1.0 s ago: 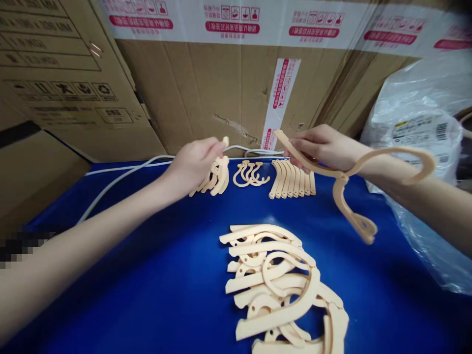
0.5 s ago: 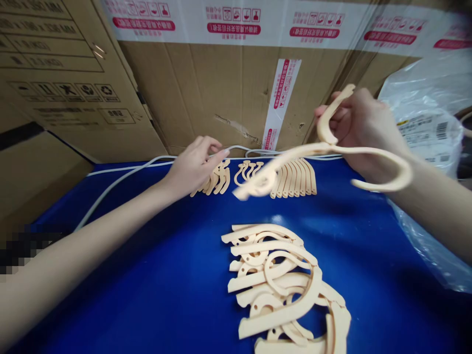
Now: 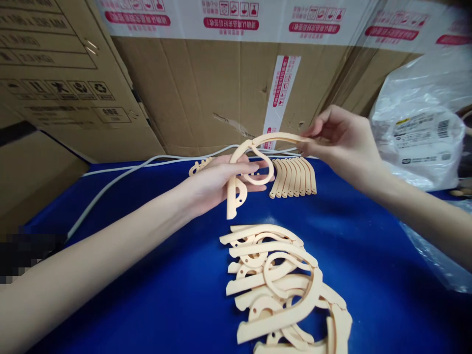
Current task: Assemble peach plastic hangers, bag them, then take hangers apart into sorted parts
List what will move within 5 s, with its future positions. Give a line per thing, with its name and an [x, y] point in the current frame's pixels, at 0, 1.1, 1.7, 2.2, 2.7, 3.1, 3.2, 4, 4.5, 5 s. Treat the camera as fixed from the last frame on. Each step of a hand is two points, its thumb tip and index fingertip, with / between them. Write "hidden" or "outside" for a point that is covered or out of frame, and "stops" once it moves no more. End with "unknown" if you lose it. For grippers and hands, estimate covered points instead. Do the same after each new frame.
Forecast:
peach plastic folding hanger: [252, 157] [226, 174] [233, 182] [236, 184] [245, 187] [269, 169] [286, 160] [318, 180] [261, 157] [305, 146]
curved peach hanger arm: hidden [296, 168] [284, 172] [282, 174] [283, 175] hidden hidden hidden hidden hidden
left hand: [263, 166]/[270, 164] [246, 148]/[240, 168] [268, 153]/[254, 173] [275, 156]/[259, 177] [281, 165]/[257, 172] [254, 133]/[254, 154] [253, 131]/[247, 151] [259, 151]/[254, 166] [258, 162]/[264, 162] [222, 138]/[227, 149]
right hand: [298, 148]/[315, 139] [283, 157]/[281, 156] [279, 160]/[281, 162] [280, 162]/[279, 155] [278, 159]/[278, 155] [262, 155]/[269, 162] [274, 146]/[276, 150] [324, 119]/[322, 117] [284, 155]/[282, 155] [288, 135]/[287, 148]

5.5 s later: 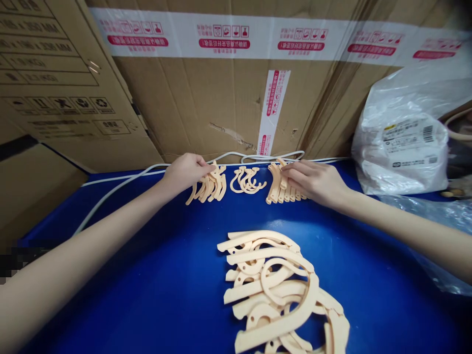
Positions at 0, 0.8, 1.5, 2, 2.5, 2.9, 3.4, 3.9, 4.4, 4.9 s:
peach plastic folding hanger: [282, 287] [282, 287] [305, 222] [356, 209] [299, 195] [254, 185] [243, 180] [244, 176] [237, 178] [232, 179]
peach hanger end piece: hidden hidden [234, 203] [201, 175] [203, 185] hidden hidden hidden hidden hidden
left hand: [216, 168]/[206, 174] [241, 261]/[236, 246] [249, 182]/[249, 194] [205, 167]/[203, 172] [212, 156]/[205, 176] [264, 202]/[248, 194] [250, 190]/[244, 190] [244, 189]/[257, 177] [230, 191]/[258, 180] [242, 182]/[244, 180]
right hand: [288, 176]/[283, 178] [285, 193]/[277, 193] [281, 191]/[275, 192] [289, 169]/[280, 176] [304, 151]/[306, 153] [288, 165]/[302, 157] [284, 175]/[277, 163] [269, 171]/[268, 163] [263, 176]/[262, 166] [268, 174]/[262, 169]

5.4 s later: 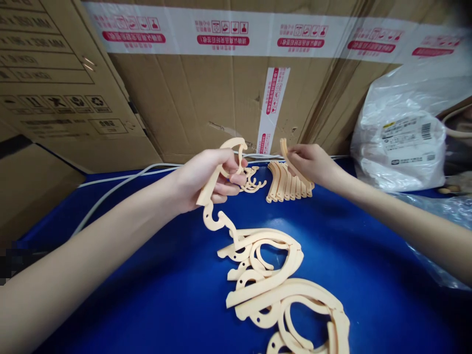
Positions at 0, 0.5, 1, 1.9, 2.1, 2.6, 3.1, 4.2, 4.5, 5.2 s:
peach plastic folding hanger: [220, 182] [225, 182] [231, 182] [301, 180] [356, 186] [354, 196] [273, 159] [303, 156] [298, 174] hidden
peach hanger end piece: hidden hidden hidden hidden hidden hidden hidden [199, 172] [201, 181] [203, 184]
curved peach hanger arm: [294, 164] [289, 176] [284, 177] hidden hidden hidden hidden hidden hidden hidden
peach hanger hook: hidden hidden hidden [258, 178] [252, 170] [251, 176] hidden hidden hidden hidden
left hand: [242, 172]/[242, 163] [245, 169]/[246, 162] [253, 160]/[257, 162] [265, 151]/[261, 172] [255, 158]/[253, 171] [259, 170]/[251, 181] [264, 147]/[271, 178] [209, 154]/[212, 166] [210, 170]/[203, 175] [264, 206]/[272, 188]
right hand: [286, 158]/[280, 165] [287, 169]/[286, 161] [287, 171]/[281, 164] [283, 159]/[288, 174] [294, 143]/[288, 156] [301, 150]/[293, 149] [319, 144]/[335, 134] [297, 148]/[300, 150] [302, 171]/[299, 169] [297, 182]/[291, 182]

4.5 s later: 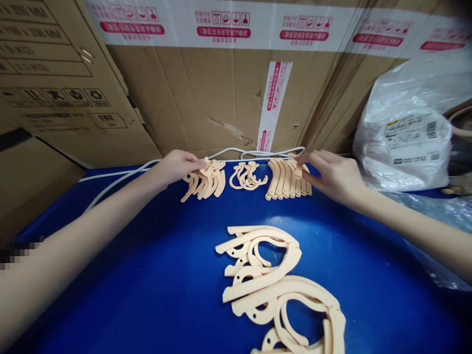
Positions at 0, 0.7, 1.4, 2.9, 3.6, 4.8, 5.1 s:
peach plastic folding hanger: [267, 261] [267, 261] [265, 260] [364, 191] [258, 164] [244, 192] [250, 185]
left hand: [210, 166]/[203, 171] [263, 204]/[272, 186] [239, 256]/[234, 235] [205, 158]/[197, 170] [257, 194]/[258, 177] [265, 177]/[264, 182] [271, 169]/[268, 177]
right hand: [302, 169]/[300, 166] [297, 180]/[291, 180] [266, 241]/[257, 225] [282, 154]/[275, 167] [305, 161]/[317, 150] [303, 157]/[301, 159] [296, 163]/[293, 163]

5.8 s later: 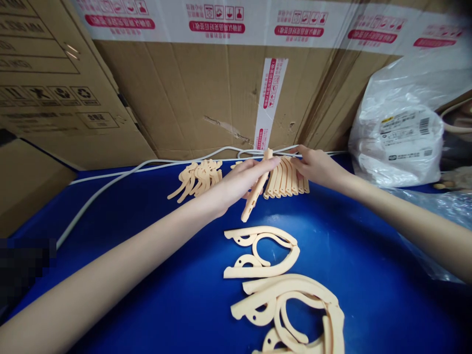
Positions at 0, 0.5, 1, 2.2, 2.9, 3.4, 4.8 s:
peach plastic folding hanger: [257, 185] [249, 181] [268, 167] [332, 203] [264, 168] [304, 175] [301, 178]
left hand: [281, 160]/[271, 175] [249, 147]/[249, 165] [245, 154]/[234, 177] [239, 169]/[227, 180] [259, 171]/[266, 176] [254, 170]/[257, 182] [235, 239]/[237, 230]
right hand: [292, 158]/[289, 154] [263, 159]/[270, 164] [265, 161]/[266, 161] [287, 152]/[282, 152] [280, 163]/[280, 157] [285, 152]/[290, 173] [305, 183]/[294, 182]

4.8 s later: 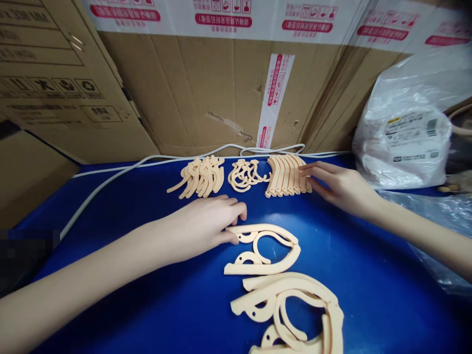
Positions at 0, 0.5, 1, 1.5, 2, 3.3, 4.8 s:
peach plastic folding hanger: [265, 249] [282, 199] [347, 188] [331, 188] [247, 177] [261, 178] [269, 171]
peach hanger end piece: hidden hidden [231, 169] [195, 180] hidden hidden hidden
left hand: [236, 235]/[238, 227] [256, 163]/[258, 175] [228, 146]/[227, 160] [210, 151]/[202, 159] [264, 188]/[265, 175] [273, 180]/[276, 177] [254, 142]/[237, 167]
right hand: [307, 182]/[297, 180] [270, 168]/[266, 166] [284, 146]/[284, 162] [304, 138]/[300, 136] [294, 179]/[293, 166] [299, 159]/[300, 163] [275, 165]/[274, 166]

